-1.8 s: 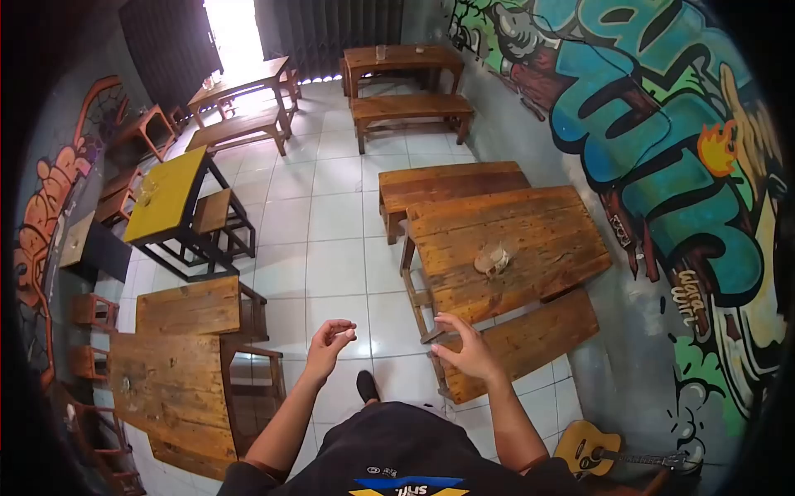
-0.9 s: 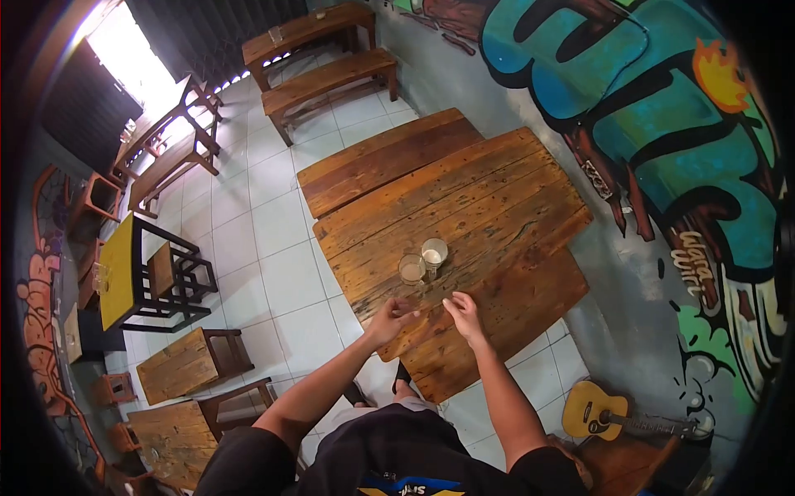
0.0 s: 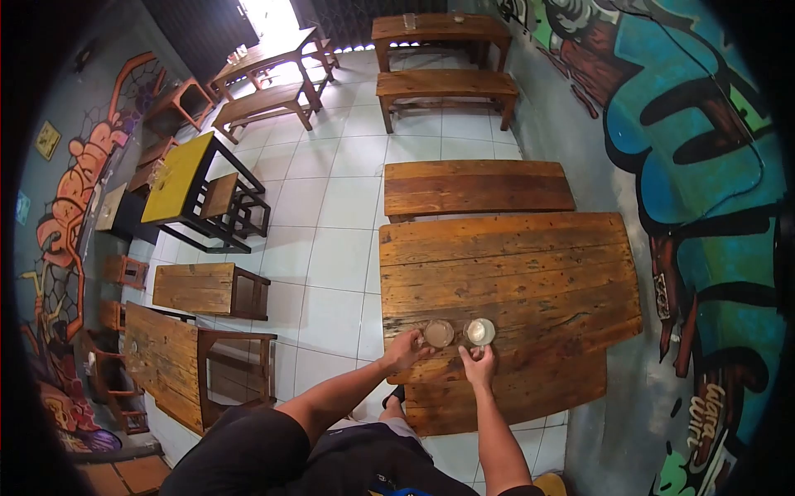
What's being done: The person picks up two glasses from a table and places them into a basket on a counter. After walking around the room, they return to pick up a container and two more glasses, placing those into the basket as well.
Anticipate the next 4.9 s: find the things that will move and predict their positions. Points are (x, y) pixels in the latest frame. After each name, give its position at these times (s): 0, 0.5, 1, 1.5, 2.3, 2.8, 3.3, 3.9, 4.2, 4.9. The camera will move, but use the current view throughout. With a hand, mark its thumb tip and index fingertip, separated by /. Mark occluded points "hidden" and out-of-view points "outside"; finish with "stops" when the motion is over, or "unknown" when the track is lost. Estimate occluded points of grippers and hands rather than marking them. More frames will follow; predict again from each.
glass mug with brown residue: (439, 334) (403, 342) (272, 359) (191, 375) (188, 420) outside outside outside outside outside
glass mug with white residue: (481, 332) (454, 351) (330, 362) (228, 361) (203, 382) (212, 492) outside (171, 486) (170, 491) (148, 481)
left hand: (433, 348)/(423, 339) (399, 361)/(394, 352) (278, 384)/(252, 377) (197, 397)/(195, 389) (200, 433)/(200, 433) outside outside outside outside outside
right hand: (460, 347)/(472, 345) (439, 362)/(451, 367) (312, 381)/(328, 374) (221, 383)/(230, 373) (212, 405)/(206, 391) outside/(219, 492) outside (176, 494)/(169, 480) outside/(169, 486) (152, 489)/(150, 483)

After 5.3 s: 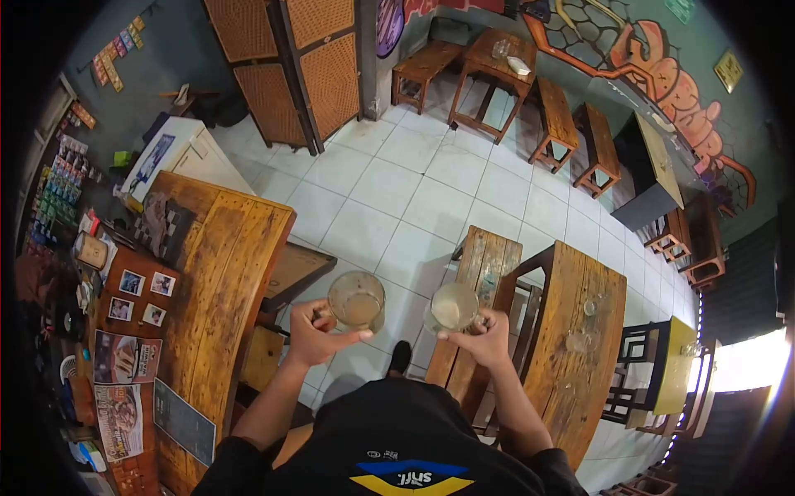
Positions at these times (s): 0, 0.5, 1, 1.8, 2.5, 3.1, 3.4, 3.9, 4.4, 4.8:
glass mug with brown residue: (356, 301) (334, 168) (344, 88) (263, 72) (233, 58) (195, 70) (185, 68) (190, 60) (185, 60) (170, 64)
glass mug with white residue: (455, 308) (409, 167) (401, 92) (294, 59) (257, 50) (219, 60) (202, 56) (204, 55) (201, 58) (183, 59)
left hand: (364, 332)/(351, 320) (341, 188)/(331, 179) (347, 97)/(337, 99) (271, 74)/(261, 79) (240, 59)/(222, 68) (203, 68)/(191, 76) (190, 67)/(178, 76) (193, 61)/(181, 69) (186, 60)/(178, 66) (170, 65)/(164, 72)
right hand: (441, 329)/(471, 332) (398, 187)/(408, 180) (392, 102)/(401, 103) (295, 64)/(299, 62) (258, 53)/(260, 53) (221, 63)/(231, 52) (202, 59)/(206, 56) (203, 59)/(210, 54) (197, 63)/(201, 61) (180, 64)/(185, 61)

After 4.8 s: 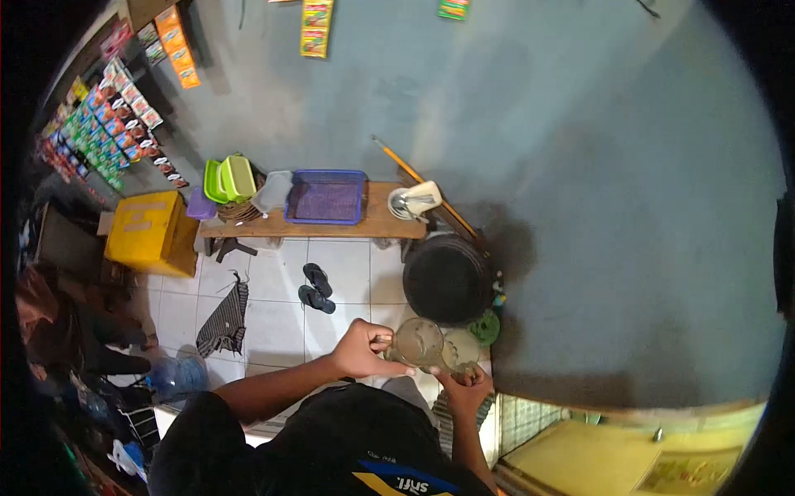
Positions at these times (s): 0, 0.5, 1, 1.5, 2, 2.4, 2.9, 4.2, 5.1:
glass mug with brown residue: (417, 342) (381, 219) (301, 195) (274, 189) (294, 194) (304, 198) (303, 195) stops
glass mug with white residue: (461, 350) (424, 230) (360, 183) (322, 165) (323, 184) (316, 184) (311, 183) stops
left hand: (408, 370)/(373, 355) (387, 249)/(364, 257) (297, 212)/(291, 232) (271, 206)/(276, 217) (296, 204)/(302, 213) (305, 206)/(312, 214) (304, 203)/(307, 212) (306, 203)/(306, 216) (281, 186)/(280, 189)
right hand: (438, 365)/(453, 376) (415, 252)/(431, 251) (376, 183)/(385, 199) (337, 170)/(333, 179) (329, 186)/(330, 197) (320, 187)/(325, 196) (315, 183)/(321, 192) (312, 182)/(315, 189) (322, 159)/(321, 162)

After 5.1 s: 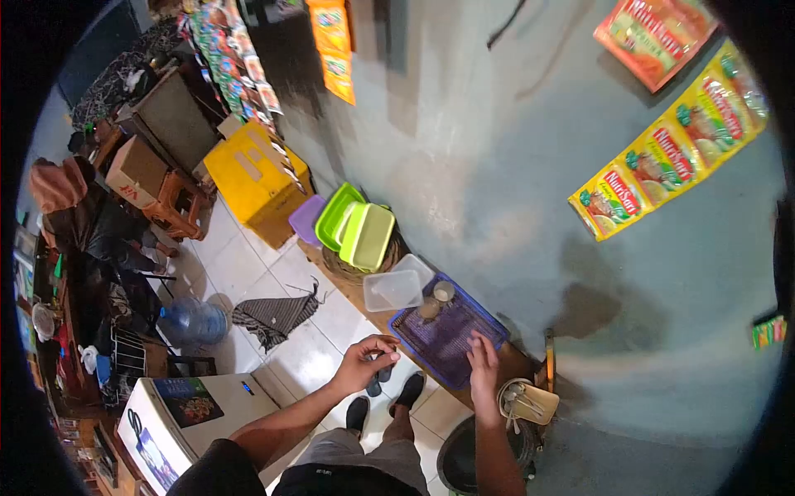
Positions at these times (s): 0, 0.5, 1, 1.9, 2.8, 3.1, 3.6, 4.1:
left hand: (395, 359)/(392, 357) (400, 455)/(394, 452) unknown
right hand: (475, 340)/(471, 332) (550, 465)/(537, 455) unknown

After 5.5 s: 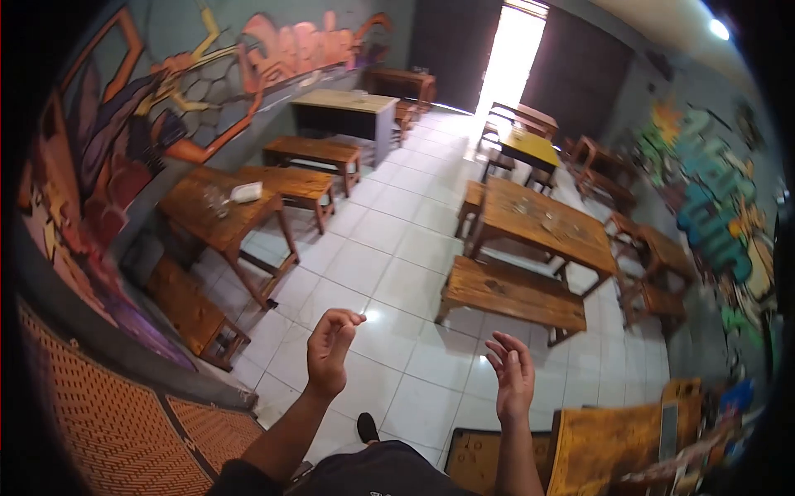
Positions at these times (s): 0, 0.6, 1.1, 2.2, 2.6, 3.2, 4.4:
left hand: (349, 325)/(354, 330) (320, 199)/(321, 205) (261, 186)/(262, 189) (221, 159)/(221, 162) (192, 173)/(191, 177) (206, 191)/(203, 200) (226, 202)/(209, 211)
right hand: (510, 353)/(502, 337) (462, 216)/(455, 214) (355, 163)/(349, 165) (265, 135)/(262, 140) (232, 150)/(231, 151) (215, 190)/(211, 186) (224, 198)/(222, 197)

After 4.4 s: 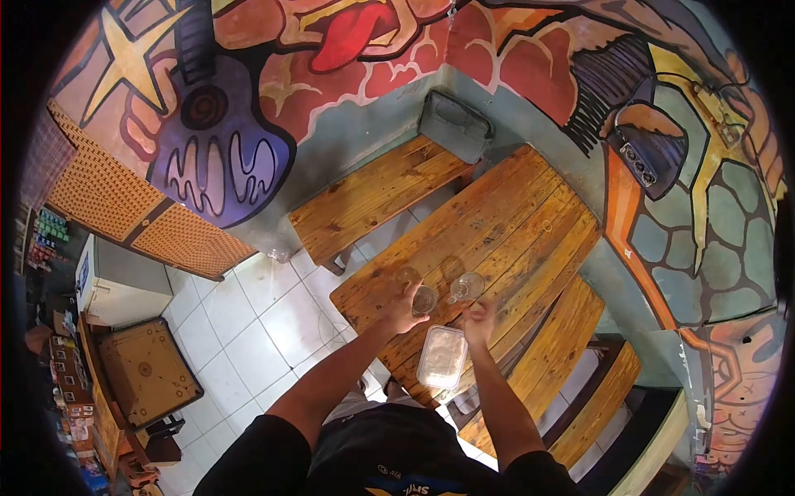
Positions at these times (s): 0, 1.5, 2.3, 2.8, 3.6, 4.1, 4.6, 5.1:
rectangular plastic container: (442, 357) (437, 357) (445, 358) (447, 359) (447, 360) (449, 360) (442, 361) (398, 365)
left hand: (428, 318)/(419, 277) (433, 366)/(420, 353) (436, 369)/(423, 346) (444, 372)/(421, 358) (435, 377)/(422, 372) (435, 379)/(425, 377) (431, 377)/(422, 365) (381, 383)/(378, 371)
right hand: (462, 307)/(478, 298) (438, 308)/(444, 303) (440, 308)/(443, 304) (439, 307)/(444, 305) (440, 308)/(444, 308) (441, 311)/(441, 306) (433, 316)/(440, 310) (429, 320)/(437, 311)

